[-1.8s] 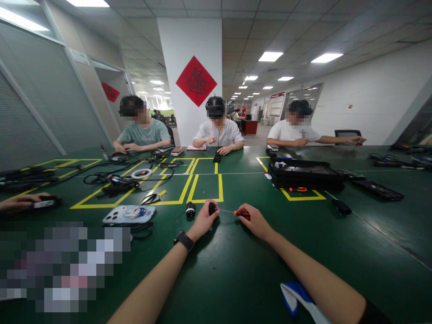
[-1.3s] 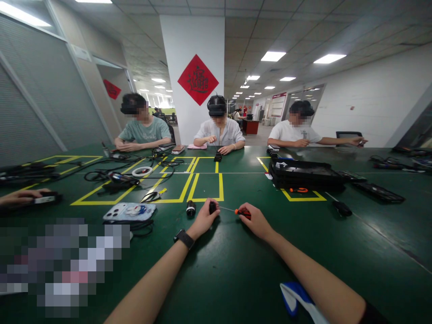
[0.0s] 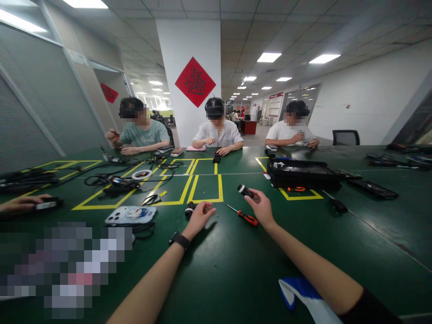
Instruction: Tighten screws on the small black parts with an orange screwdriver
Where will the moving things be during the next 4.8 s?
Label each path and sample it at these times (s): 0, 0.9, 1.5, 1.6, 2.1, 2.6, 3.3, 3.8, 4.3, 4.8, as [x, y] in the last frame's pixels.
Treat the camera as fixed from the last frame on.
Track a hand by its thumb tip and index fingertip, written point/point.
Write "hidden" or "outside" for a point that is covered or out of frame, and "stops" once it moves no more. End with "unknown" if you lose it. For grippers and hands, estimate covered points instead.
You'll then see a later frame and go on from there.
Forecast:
small black cylindrical part: [246, 192] [320, 197] stops
left hand: [216, 208]/[214, 205] [214, 212]/[218, 213] [230, 219]/[232, 214] [231, 220]/[230, 210] [231, 224]/[230, 204] [233, 226]/[233, 210] [232, 221]/[233, 213] [228, 212]/[232, 212] stops
right hand: [248, 198]/[249, 191] [324, 203]/[328, 201] [258, 215]/[256, 214] [242, 220]/[239, 217] [232, 228]/[229, 225] [232, 228]/[235, 228] [249, 206]/[247, 205] [333, 200]/[332, 198] [330, 200]/[329, 199] [318, 198]/[323, 193]

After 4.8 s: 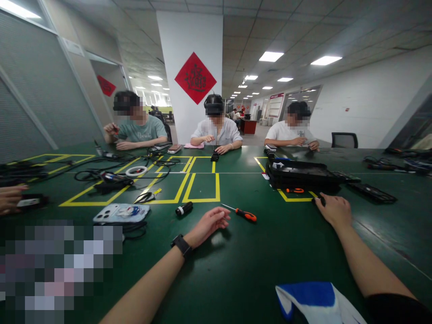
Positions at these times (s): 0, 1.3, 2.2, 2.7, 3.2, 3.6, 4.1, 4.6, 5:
orange and black screwdriver: [240, 212] [240, 212] [238, 212] [229, 216] stops
small black cylindrical part: [321, 200] [337, 211] stops
small black cylindrical part: [184, 209] [184, 209] [188, 205] [200, 205] [205, 207] stops
left hand: [224, 213]/[229, 213] [222, 212]/[226, 213] [192, 207]/[189, 204] [207, 208]/[204, 201] [212, 207]/[210, 202] [211, 210]/[211, 201] [211, 211]/[213, 205] [213, 208]/[214, 205] [213, 208]/[214, 207]
right hand: [318, 200]/[322, 195] [332, 212]/[337, 203] [248, 213]/[248, 201] [232, 221]/[229, 215] [233, 216]/[228, 215] [230, 221]/[226, 216] [232, 218]/[230, 219] stops

